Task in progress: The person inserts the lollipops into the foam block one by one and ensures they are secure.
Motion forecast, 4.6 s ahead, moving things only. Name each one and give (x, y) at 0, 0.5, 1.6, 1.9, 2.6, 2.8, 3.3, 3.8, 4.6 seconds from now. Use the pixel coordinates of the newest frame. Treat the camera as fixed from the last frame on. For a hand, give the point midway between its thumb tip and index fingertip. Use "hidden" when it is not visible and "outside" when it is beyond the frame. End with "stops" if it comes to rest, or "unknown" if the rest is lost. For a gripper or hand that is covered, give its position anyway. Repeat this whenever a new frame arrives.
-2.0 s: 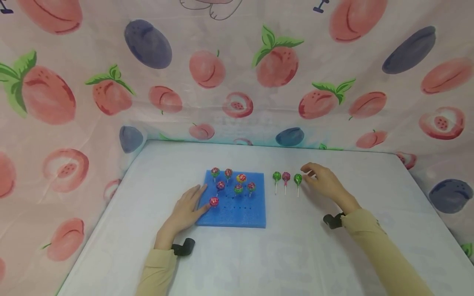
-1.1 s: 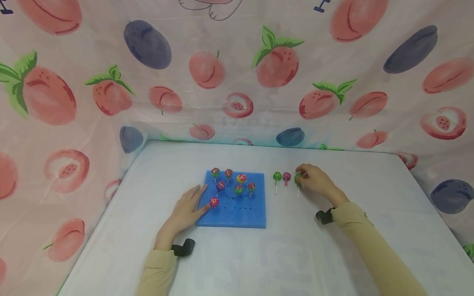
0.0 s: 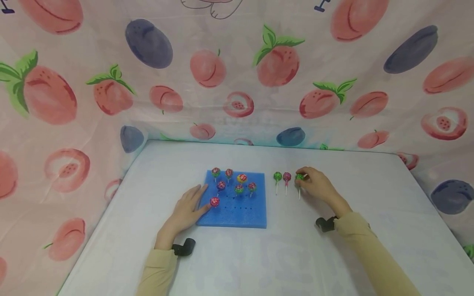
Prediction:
green lollipop: (300, 178) (299, 178) (299, 186) (298, 187) (293, 188) (292, 188) (287, 188) (280, 189) (265, 192)
right hand: (297, 177) (298, 178) (298, 185) (297, 186) (292, 187) (291, 187) (286, 187) (278, 189) (263, 191)

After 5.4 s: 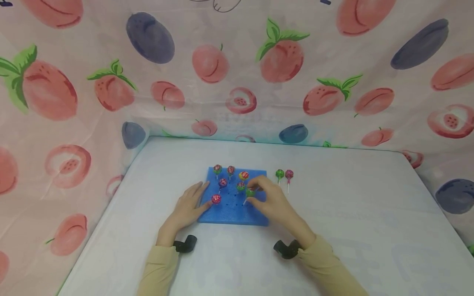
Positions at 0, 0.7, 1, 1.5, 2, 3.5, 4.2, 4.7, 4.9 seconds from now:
green lollipop: (250, 193) (241, 196) stops
right hand: (249, 193) (240, 196) (239, 196) (236, 198) (236, 200) (247, 199) (261, 201) (275, 198) (279, 196)

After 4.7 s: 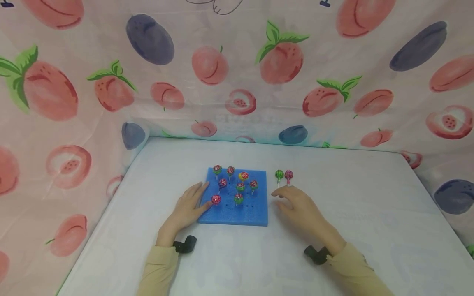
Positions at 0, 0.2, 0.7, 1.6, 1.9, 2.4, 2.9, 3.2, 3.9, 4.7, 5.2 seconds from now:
pink lollipop: (289, 174) (289, 174) (289, 174) (289, 174) (289, 174) (288, 174) (288, 174) (289, 175) (290, 179) (274, 186) (262, 191)
right hand: (275, 199) (279, 197) (289, 191) (297, 172) (294, 171) (288, 171) (288, 175) (289, 174) (290, 177) (274, 185) (262, 190)

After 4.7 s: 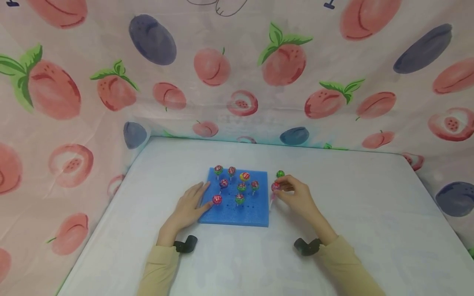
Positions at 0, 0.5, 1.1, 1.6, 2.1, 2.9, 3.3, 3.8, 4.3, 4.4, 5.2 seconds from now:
pink lollipop: (276, 187) (264, 192) (255, 194) (252, 195) (237, 194) (229, 196) stops
right hand: (276, 187) (264, 191) (255, 195) (249, 196) (235, 195) (228, 198) (228, 199) (227, 200) (229, 200) (232, 199) (263, 200)

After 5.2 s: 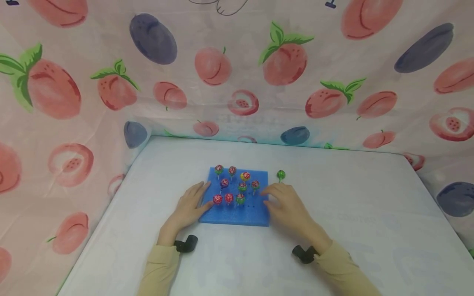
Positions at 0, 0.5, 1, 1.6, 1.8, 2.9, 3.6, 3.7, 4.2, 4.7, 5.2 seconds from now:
green lollipop: (281, 174) (281, 174) (281, 174) (281, 174) (281, 176) (284, 178) (285, 183) (284, 184) (278, 186) (269, 189) (262, 193)
right hand: (264, 199) (278, 194) (288, 185) (285, 174) (283, 173) (284, 177) (284, 181) (283, 182) (277, 184) (268, 187) (262, 193)

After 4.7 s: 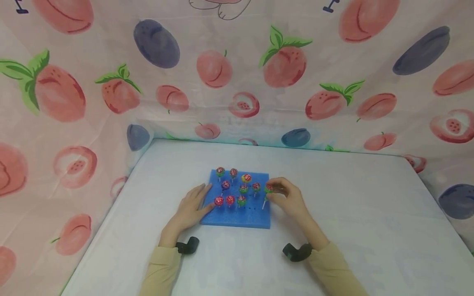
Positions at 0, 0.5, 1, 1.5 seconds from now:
green lollipop: (269, 190) (262, 194) (259, 197) hidden
right hand: (269, 188) (262, 194) (259, 197) unknown

